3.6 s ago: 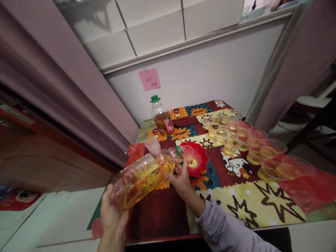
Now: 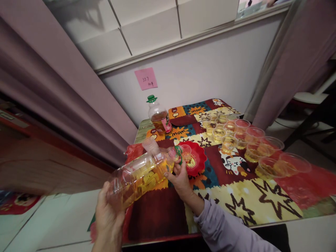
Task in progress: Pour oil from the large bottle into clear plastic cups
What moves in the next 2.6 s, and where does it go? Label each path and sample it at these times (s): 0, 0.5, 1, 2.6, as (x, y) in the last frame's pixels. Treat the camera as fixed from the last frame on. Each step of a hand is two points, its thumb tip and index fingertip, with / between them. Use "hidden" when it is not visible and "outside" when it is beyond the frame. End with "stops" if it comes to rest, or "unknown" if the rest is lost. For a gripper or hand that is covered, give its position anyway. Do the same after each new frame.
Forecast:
large open oil bottle with green handle: (142, 176) (142, 176) (143, 176) (119, 191)
right hand: (164, 173)/(177, 159) (164, 172)/(176, 161) (164, 173)/(176, 161) (134, 198)/(131, 171)

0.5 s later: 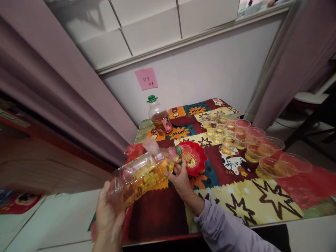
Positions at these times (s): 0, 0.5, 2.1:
large open oil bottle with green handle: (142, 176) (143, 176) (120, 191)
right hand: (164, 172)/(176, 161) (164, 173)/(177, 161) (134, 198)/(132, 171)

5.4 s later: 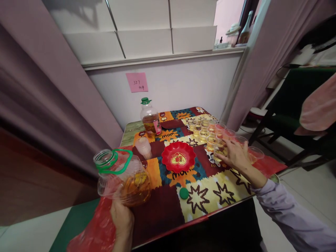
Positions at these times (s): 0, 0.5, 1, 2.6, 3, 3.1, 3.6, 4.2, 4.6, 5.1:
large open oil bottle with green handle: hidden hidden (127, 181) (127, 180) (128, 181) (129, 181) (127, 182) (149, 174) (153, 173) (145, 176)
clear plastic cup: hidden hidden (143, 147) (178, 154) stops
right hand: (217, 152)/(220, 139) (183, 148)/(183, 146) (142, 149)/(141, 146) (180, 156)/(178, 155) (163, 160)/(164, 144) (153, 167)/(153, 147) (120, 191)/(128, 172) (152, 191)/(168, 162) (161, 184)/(176, 158) (160, 175)/(171, 161)

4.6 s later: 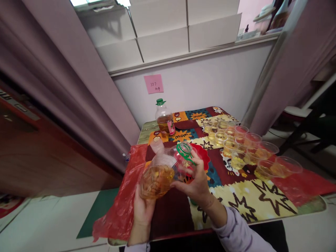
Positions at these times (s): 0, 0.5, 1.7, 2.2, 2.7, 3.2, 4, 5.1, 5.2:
large open oil bottle with green handle: (165, 172) (157, 175) (154, 174) (154, 173) stops
left hand: (141, 182)/(147, 173) (128, 184)/(127, 177) (131, 177)/(122, 173) (132, 175)/(122, 171) (131, 173)/(121, 169) (131, 173)/(120, 169) (132, 171)/(121, 166) stops
right hand: (171, 185)/(187, 161) (171, 176)/(183, 163) (173, 171)/(183, 164) stops

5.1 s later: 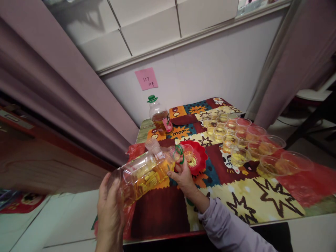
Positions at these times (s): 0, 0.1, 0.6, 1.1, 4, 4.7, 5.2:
clear plastic cup: (188, 153) (188, 153) (188, 153) (188, 153) (185, 153) (244, 167) (255, 176)
right hand: (166, 172)/(178, 164) (166, 172)/(178, 164) (167, 172)/(178, 162) (167, 172)/(178, 163) (182, 155)/(186, 143) (237, 174)/(242, 153) (249, 177)/(250, 156)

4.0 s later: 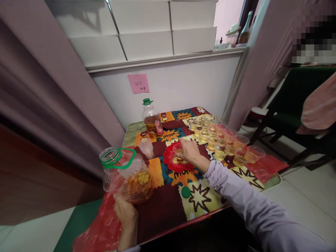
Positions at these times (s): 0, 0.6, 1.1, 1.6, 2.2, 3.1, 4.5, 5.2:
clear plastic cup: (178, 152) (226, 158) (233, 166) (234, 164) (232, 164) stops
clear plastic cup: hidden hidden hidden hidden hidden hidden (144, 147) (178, 150)
right hand: (176, 154)/(179, 143) (222, 163)/(224, 147) (229, 167)/(229, 149) (231, 165)/(231, 149) (225, 159)/(226, 146) unknown

